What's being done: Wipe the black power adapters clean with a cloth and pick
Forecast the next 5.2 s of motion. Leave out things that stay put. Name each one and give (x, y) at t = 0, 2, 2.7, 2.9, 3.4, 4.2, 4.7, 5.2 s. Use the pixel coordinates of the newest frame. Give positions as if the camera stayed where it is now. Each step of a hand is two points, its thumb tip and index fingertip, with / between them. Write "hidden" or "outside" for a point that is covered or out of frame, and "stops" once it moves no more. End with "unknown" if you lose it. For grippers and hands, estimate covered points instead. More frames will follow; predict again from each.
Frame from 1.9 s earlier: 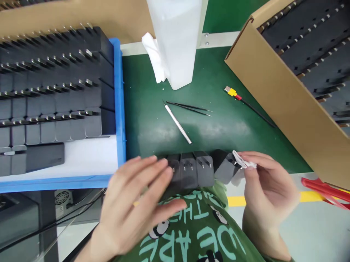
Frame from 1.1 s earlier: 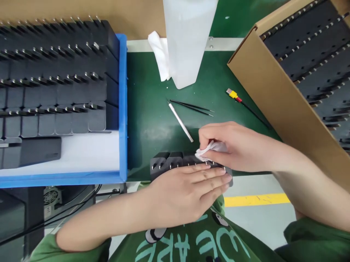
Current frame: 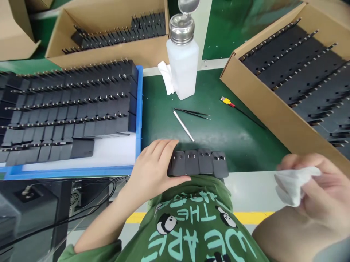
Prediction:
white cleaning cloth: (293, 183) (249, 153) (218, 169) (216, 169) (242, 168) (242, 157) hidden (142, 120)
stack of three black power adapters: (189, 163) (181, 161) (180, 164) (178, 163) (174, 152) (184, 160) (146, 155) (141, 155)
single black power adapter: (220, 164) (220, 164) (209, 165) (207, 165) (203, 164) stops
right hand: (282, 167)/(290, 173) (250, 147)/(255, 150) (198, 175)/(198, 152) (199, 182)/(204, 143) (245, 174)/(245, 146) (242, 151)/(237, 147) unknown

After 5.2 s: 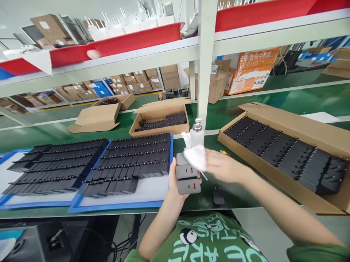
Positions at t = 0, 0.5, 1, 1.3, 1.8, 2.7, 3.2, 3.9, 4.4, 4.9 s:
white cleaning cloth: (196, 157) (191, 149) (203, 153) (218, 156) (219, 157) (220, 157) (220, 159) (219, 162) (222, 165) (221, 166)
left hand: (176, 156)/(191, 162) (178, 156)/(192, 162) (182, 157)/(194, 161) (180, 156)/(194, 161) (184, 157)/(195, 160) (183, 161)/(193, 161) (182, 160)/(194, 165) (187, 168)/(185, 163) (178, 163)/(192, 167) (179, 170)/(186, 167)
right hand: (207, 166)/(191, 165) (209, 166)/(192, 167) (212, 169)/(197, 157) (221, 163)/(206, 153) (209, 168)/(200, 164) (206, 159)/(206, 160) (207, 160)/(206, 161) (208, 161)/(206, 162) (206, 161)/(207, 164) (204, 164)/(204, 168)

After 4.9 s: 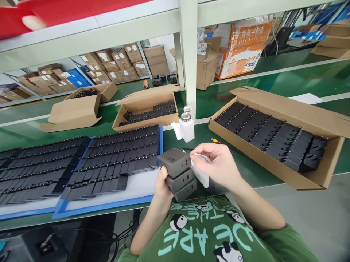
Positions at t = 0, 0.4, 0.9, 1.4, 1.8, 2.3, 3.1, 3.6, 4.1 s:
white cleaning cloth: (201, 171) (202, 176) (200, 167) (216, 167) (210, 166) stops
stack of three black power adapters: (178, 174) (178, 174) (177, 173) (163, 181) (157, 191) (164, 192) (168, 191) (170, 190) hidden
black tweezers: hidden hidden hidden (193, 150) (193, 150) (193, 150) (218, 198) (216, 196) (215, 195)
left hand: (165, 167)/(174, 161) (166, 170)/(173, 161) (164, 168)/(174, 161) (145, 166)/(172, 163) (136, 177)/(165, 170) (146, 179)/(172, 171) unknown
right hand: (191, 158)/(192, 163) (194, 162)/(194, 163) (199, 150)/(195, 155) (215, 151)/(208, 149) (197, 152)/(199, 148) (211, 150)/(211, 147) (200, 185)/(183, 184) (198, 180)/(179, 180) (199, 179)/(181, 179)

